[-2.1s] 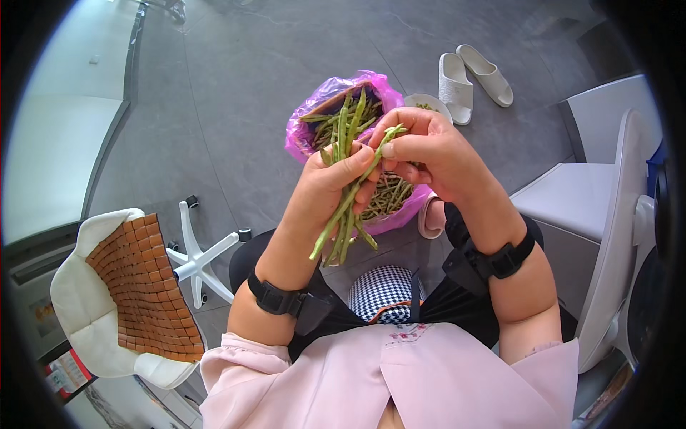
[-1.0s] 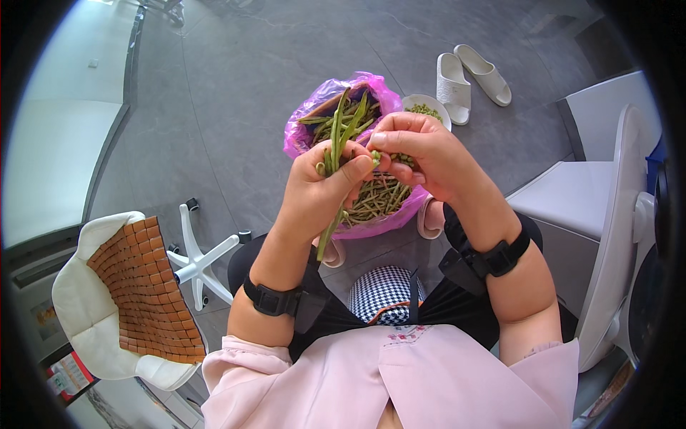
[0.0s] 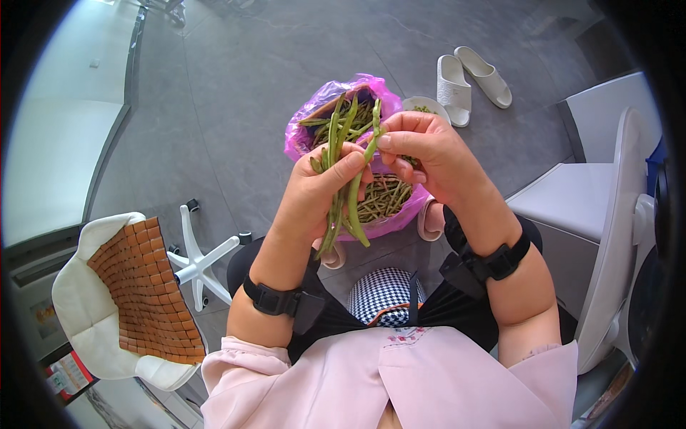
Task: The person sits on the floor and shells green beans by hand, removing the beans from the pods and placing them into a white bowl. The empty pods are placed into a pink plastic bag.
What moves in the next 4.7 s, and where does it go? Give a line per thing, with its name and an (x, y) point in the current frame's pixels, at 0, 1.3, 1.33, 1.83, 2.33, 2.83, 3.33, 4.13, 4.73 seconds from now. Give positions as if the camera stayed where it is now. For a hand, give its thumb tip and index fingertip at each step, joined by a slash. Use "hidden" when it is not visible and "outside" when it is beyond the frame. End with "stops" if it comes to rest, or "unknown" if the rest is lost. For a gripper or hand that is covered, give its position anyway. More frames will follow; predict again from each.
bunch of green bean pods: (332, 166) (340, 159) (339, 159) (335, 157) (332, 155) (326, 158) (327, 158) (353, 168) (329, 158)
split green bean pod: (361, 169) (374, 161) (374, 161) (361, 173) (358, 164) (351, 172) (365, 155) (373, 147) (368, 151)
handful of shelled beans: (409, 161) (413, 160) (412, 161) (412, 162) (402, 143) (404, 151) (406, 167) (399, 165) (409, 164)
left hand: (357, 153)/(360, 153) (372, 154)/(370, 157) (371, 155)/(369, 156) (365, 153)/(368, 150) (363, 152)/(363, 148) (357, 151)/(359, 146) (366, 162)/(357, 149) (376, 175)/(362, 168) (368, 165)/(355, 158)
right hand: (383, 137)/(378, 138) (390, 144)/(396, 144) (389, 145)/(396, 145) (390, 147)/(394, 146) (376, 145)/(381, 141) (390, 131)/(384, 135) (381, 152)/(378, 151) (376, 152)/(377, 149) (383, 148)/(380, 149)

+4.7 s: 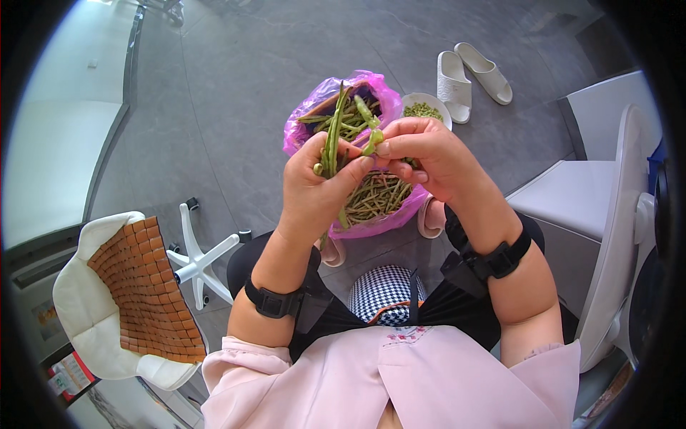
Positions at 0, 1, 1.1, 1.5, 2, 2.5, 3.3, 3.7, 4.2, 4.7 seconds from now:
split green bean pod: (369, 149) (363, 147) (363, 148) (370, 147) (369, 145) (370, 146) (356, 160) (363, 148) (368, 146) (376, 148)
left hand: (369, 163)/(356, 156) (364, 157)/(352, 152) (366, 159)/(354, 154) (370, 160)/(360, 154) (365, 152)/(363, 150) (364, 150)/(362, 149) (352, 143)/(352, 146) (357, 148)/(356, 144) (366, 157)/(362, 142) (372, 161)/(369, 149)
right hand: (383, 146)/(381, 147) (377, 146)/(373, 144) (376, 147)/(375, 146) (376, 144)/(381, 145) (379, 142)/(383, 142) (376, 141)/(380, 139) (370, 144)/(373, 143) (378, 134)/(370, 133) (379, 140)/(372, 139) (384, 144)/(378, 143)

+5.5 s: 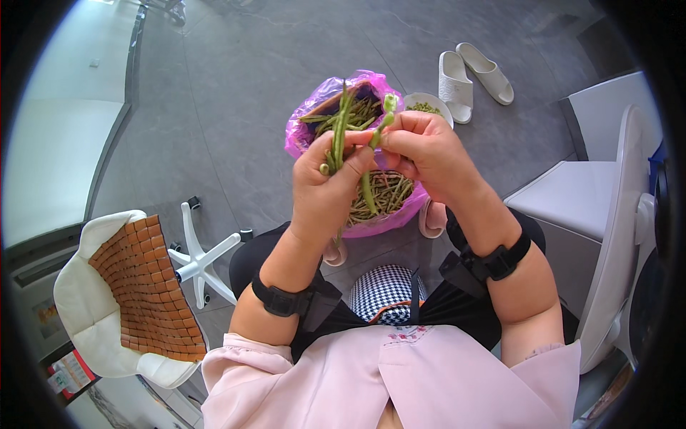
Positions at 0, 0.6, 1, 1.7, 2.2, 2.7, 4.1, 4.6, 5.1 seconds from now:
left hand: (368, 153)/(368, 139) (368, 156)/(371, 141) (371, 152)/(373, 139) (369, 154)/(365, 153) (368, 158)/(366, 156) (361, 157)/(367, 149) (366, 159)/(353, 148) (373, 160)/(362, 154) (366, 153)/(364, 155)

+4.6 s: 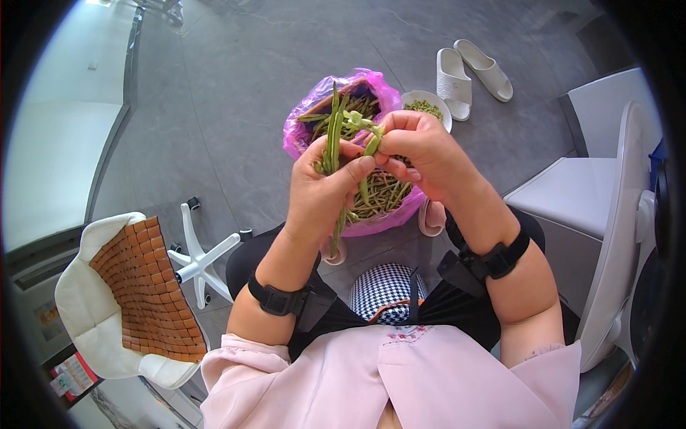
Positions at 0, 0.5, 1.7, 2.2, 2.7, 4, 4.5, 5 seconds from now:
left hand: (370, 159)/(359, 152) (363, 151)/(361, 154) (354, 148)/(356, 148) (359, 157)/(355, 156) (357, 162)/(358, 159) (351, 160)/(349, 161) (343, 150)/(350, 155) (352, 166)/(347, 166)
right hand: (380, 142)/(382, 141) (376, 144)/(378, 143) (373, 149)/(366, 142) (371, 135)/(373, 134) (372, 153)/(368, 145) (357, 155)/(357, 146) (369, 148)/(367, 134) (366, 151)/(362, 143)

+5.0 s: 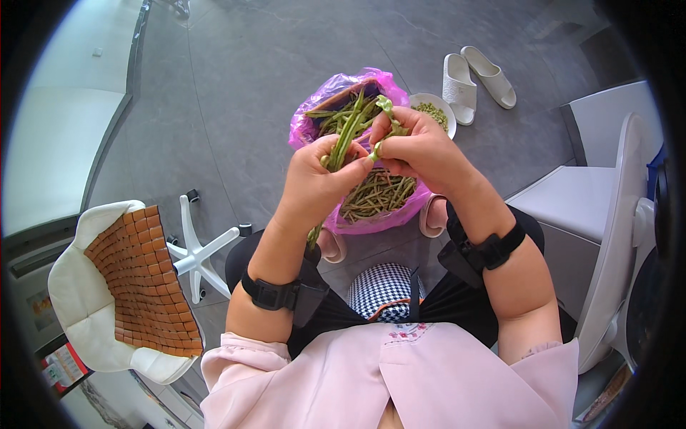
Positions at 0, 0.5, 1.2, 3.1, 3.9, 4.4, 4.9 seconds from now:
bunch of green bean pods: (337, 154) (334, 151) (319, 151) (336, 160) (339, 154) (331, 152) (328, 153)
split green bean pod: (390, 133) (383, 135) (383, 139) (375, 121) (377, 126) (370, 128) (370, 129)
handful of shelled beans: hidden (399, 152) (406, 154) hidden hidden (389, 158) (386, 161)
left hand: (367, 160)/(361, 160) (362, 158)/(358, 156) (350, 151)/(347, 149) (355, 150)/(358, 155) (357, 153)/(357, 151) (351, 154)/(347, 154) (357, 151)/(355, 151)
right hand: (381, 146)/(377, 138) (385, 128)/(374, 128) (393, 144)/(374, 137) (370, 143)/(363, 137) (368, 144)/(362, 138) (375, 144)/(365, 140) (378, 150)/(363, 141)

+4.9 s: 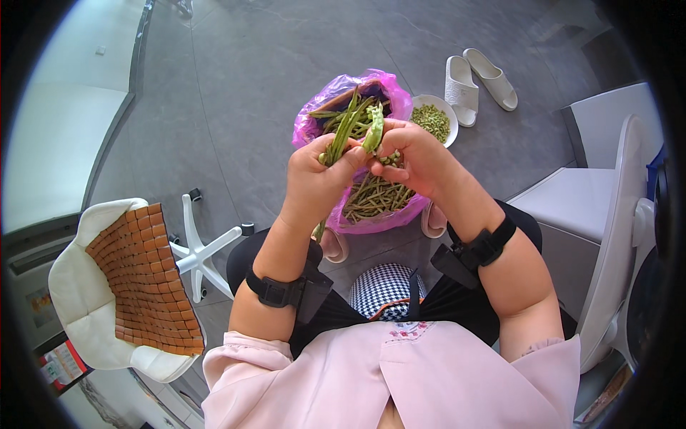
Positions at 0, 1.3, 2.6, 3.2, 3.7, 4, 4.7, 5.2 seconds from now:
bunch of green bean pods: (334, 151) (323, 144) (345, 163) (349, 164) (359, 176) (376, 193) (312, 195) (328, 170)
handful of shelled beans: (391, 160) (465, 112) hidden hidden hidden hidden hidden hidden
whole green bean pod: hidden hidden hidden hidden hidden (397, 163) (399, 133) (363, 171)
left hand: (363, 150)/(360, 150) (334, 127)/(343, 130) (352, 144)/(367, 156) (358, 145)/(372, 157) (370, 146)/(388, 160) (393, 157)/(413, 180) (321, 140)/(343, 160) (365, 159)/(363, 159)
right hand: (384, 149)/(369, 141) (464, 95)/(456, 97) (445, 121)/(448, 115) (446, 127)/(445, 114) (433, 113)/(427, 115) (425, 134)/(409, 136) (439, 88)/(437, 99) (383, 139)/(377, 134)

